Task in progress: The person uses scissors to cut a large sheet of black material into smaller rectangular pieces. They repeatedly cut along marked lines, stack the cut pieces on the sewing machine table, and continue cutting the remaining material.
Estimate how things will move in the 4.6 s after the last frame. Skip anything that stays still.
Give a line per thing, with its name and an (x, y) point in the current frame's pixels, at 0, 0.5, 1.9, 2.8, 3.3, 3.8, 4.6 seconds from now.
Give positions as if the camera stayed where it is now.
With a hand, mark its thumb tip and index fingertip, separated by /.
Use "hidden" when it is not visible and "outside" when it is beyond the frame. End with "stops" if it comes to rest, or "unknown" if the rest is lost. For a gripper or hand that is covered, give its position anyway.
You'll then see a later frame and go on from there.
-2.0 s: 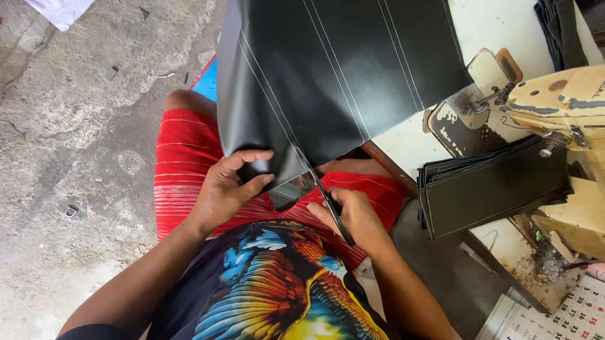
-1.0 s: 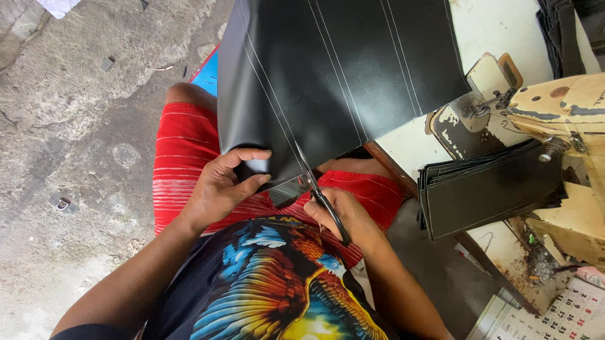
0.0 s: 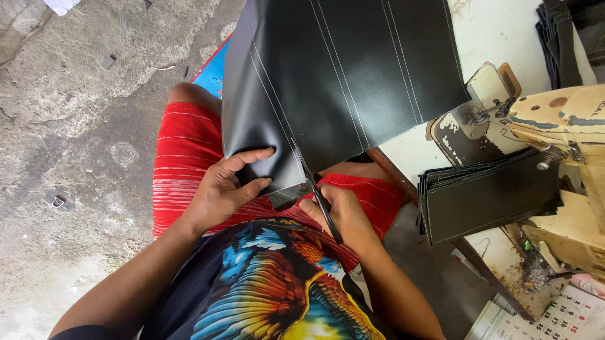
black-handled scissors: (314, 186) (311, 182) (299, 163) (299, 166) (295, 165) (290, 157) (284, 146)
large black stitched leather sheet: (342, 81) (337, 80) (323, 72) (320, 72) (316, 71) (311, 72) (307, 71)
left hand: (268, 183)/(271, 151) (267, 184)/(269, 149) (245, 152)/(243, 119) (251, 162)/(247, 124) (243, 153)/(244, 124) (247, 160)/(226, 112) (243, 154)/(223, 105)
right hand: (299, 202)/(318, 214) (288, 198)/(310, 210) (294, 179)/(298, 193) (283, 176)/(300, 188) (281, 178)/(302, 191) (271, 166)/(294, 181) (261, 160)/(286, 173)

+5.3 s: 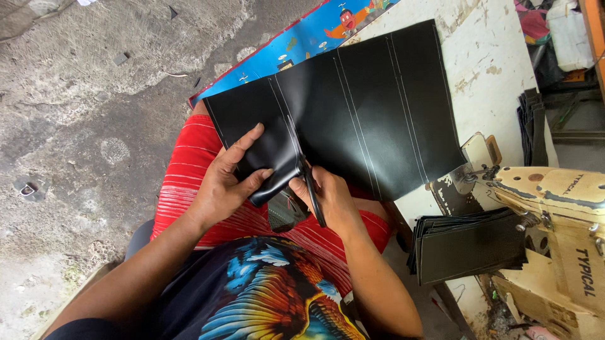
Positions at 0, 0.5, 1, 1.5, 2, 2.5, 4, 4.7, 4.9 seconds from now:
black-handled scissors: (306, 168) (304, 169) (298, 158) (292, 143) (291, 140) (287, 137) (427, 313) (340, 239) (339, 233)
large black stitched leather sheet: (340, 119) (336, 120) (333, 119) (336, 121) (336, 121) (338, 123) (389, 121) (382, 131) (378, 139)
left hand: (268, 173)/(260, 127) (262, 167)/(257, 129) (261, 170)/(252, 128) (262, 171)/(253, 128) (261, 170)/(252, 128) (259, 171)/(250, 128) (346, 185)/(332, 176) (310, 178)/(292, 130) (315, 238)/(324, 191)
right hand: (278, 179)/(299, 192) (288, 183)/(305, 202) (278, 171)/(297, 190) (275, 155)/(297, 175) (273, 155)/(298, 176) (268, 143)/(292, 168) (422, 316)/(414, 309) (324, 257)/(331, 252) (324, 251)/(327, 245)

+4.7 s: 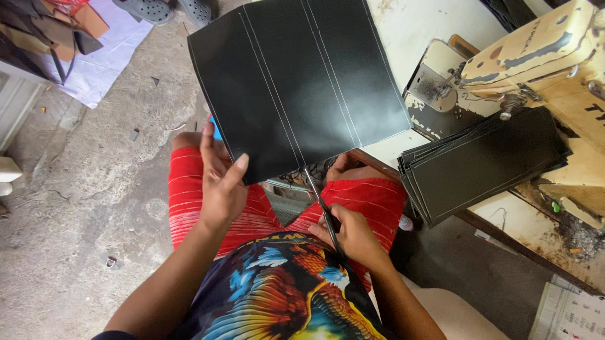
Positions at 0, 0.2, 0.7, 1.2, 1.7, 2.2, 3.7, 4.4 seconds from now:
black-handled scissors: (322, 205) (318, 200) (314, 196) (311, 195) (311, 193) (309, 186) (305, 188) (302, 182)
large black stitched leather sheet: (298, 85) (299, 94) (297, 99) (296, 99) (295, 100) (294, 100) (289, 104) (282, 104)
left hand: (246, 157)/(216, 123) (275, 209)/(277, 165) (295, 161)/(285, 156) (294, 167)/(284, 158) (292, 168)/(282, 160) (294, 177)/(288, 167) (268, 182)/(264, 156) (263, 181)/(258, 149)
right hand: (310, 228)/(321, 221) (307, 222)/(313, 215) (302, 215)/(314, 221) (299, 212)/(315, 223) (298, 210)/(317, 224) (295, 203)/(312, 214) (287, 195)/(306, 209) (287, 193)/(306, 208)

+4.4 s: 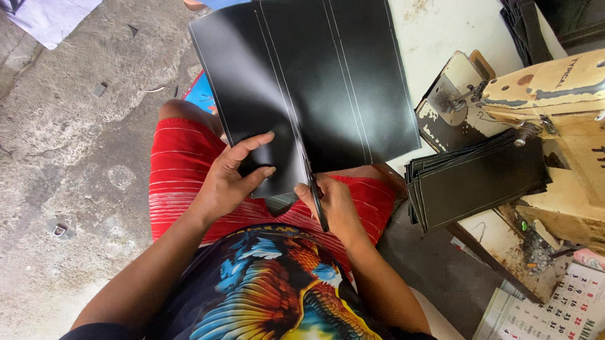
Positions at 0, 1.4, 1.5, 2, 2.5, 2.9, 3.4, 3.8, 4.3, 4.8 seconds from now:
black-handled scissors: (309, 176) (304, 159) (300, 151) (299, 150) (294, 142) (292, 139) (286, 126) (281, 116) (280, 114) (272, 101)
large black stitched leather sheet: (307, 91) (307, 90) (305, 89) (303, 89) (299, 90) (299, 91) (299, 87) (296, 86) stops
left hand: (272, 170)/(272, 136) (263, 157)/(262, 123) (264, 159)/(261, 119) (255, 151)/(256, 122) (255, 151)/(247, 108) (250, 141)/(245, 104) (248, 139)/(240, 98) (245, 134)/(234, 88) (242, 134)/(231, 86) (239, 134)/(228, 86)
right hand: (293, 185)/(309, 202) (288, 170)/(304, 189) (285, 166)/(301, 182) (282, 165)/(299, 183) (274, 154)/(294, 171) (276, 156)/(296, 175) (262, 144)/(286, 165) (258, 129)/(278, 146) (262, 126)/(280, 147) (253, 113)/(275, 140)

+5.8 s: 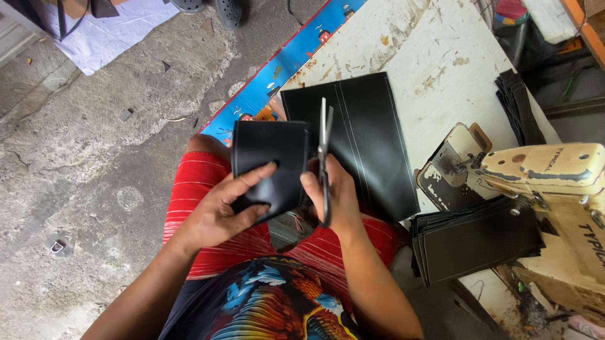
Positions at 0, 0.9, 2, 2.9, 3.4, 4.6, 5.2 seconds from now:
black-handled scissors: (322, 153) (580, 310) (347, 246) (341, 239) (340, 237) (343, 246) (341, 247)
large black stitched leather sheet: (354, 142) (356, 139) (349, 126) (345, 142) (347, 144) (347, 159) (344, 164)
black rectangular leather piece: (269, 165) (486, 245) stops
left hand: (266, 212)/(274, 169) (373, 235)/(364, 231) (346, 194)/(341, 200) (346, 207)/(333, 206) (346, 210)/(336, 209) (322, 226)/(334, 203) (320, 232)/(331, 210)
right hand: (299, 171)/(304, 171) (549, 280)/(573, 305) (334, 256)/(334, 259) (323, 244)/(332, 254) (324, 245)/(332, 261) (329, 255)/(333, 273) (326, 256)/(334, 276)

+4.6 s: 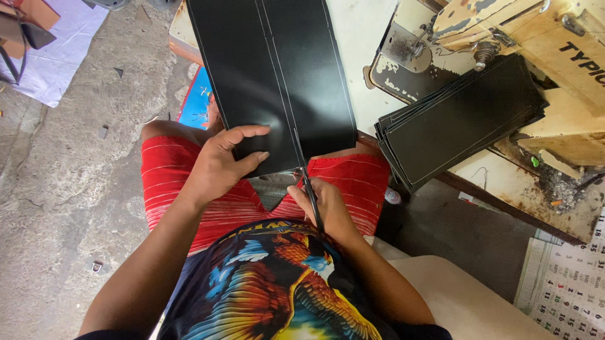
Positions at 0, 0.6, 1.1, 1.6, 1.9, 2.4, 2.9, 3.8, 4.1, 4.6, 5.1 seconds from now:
black-handled scissors: (304, 174) (304, 175) (305, 175) (305, 177) (305, 177) (305, 175) (305, 175) (303, 165) stops
large black stitched leather sheet: (275, 80) (274, 86) (277, 94) (279, 100) (280, 104) (280, 111) (281, 113) (282, 121) (282, 123) (283, 126) (285, 127)
left hand: (266, 158)/(267, 128) (267, 164)/(269, 138) (269, 174)/(269, 140) (270, 181)/(268, 141) (264, 168)/(269, 144) (268, 178)/(266, 139) (266, 170)/(266, 140) (266, 169)/(264, 130) (265, 170)/(263, 133) (266, 164)/(262, 122) (262, 155)/(261, 120)
right hand: (290, 187)/(304, 204) (290, 189)/(306, 207) (289, 186)/(302, 201) (287, 182)/(298, 189) (291, 188)/(300, 195) (288, 189)/(299, 190) (290, 193)/(297, 195) (285, 180)/(292, 183) (283, 178)/(288, 181) stops

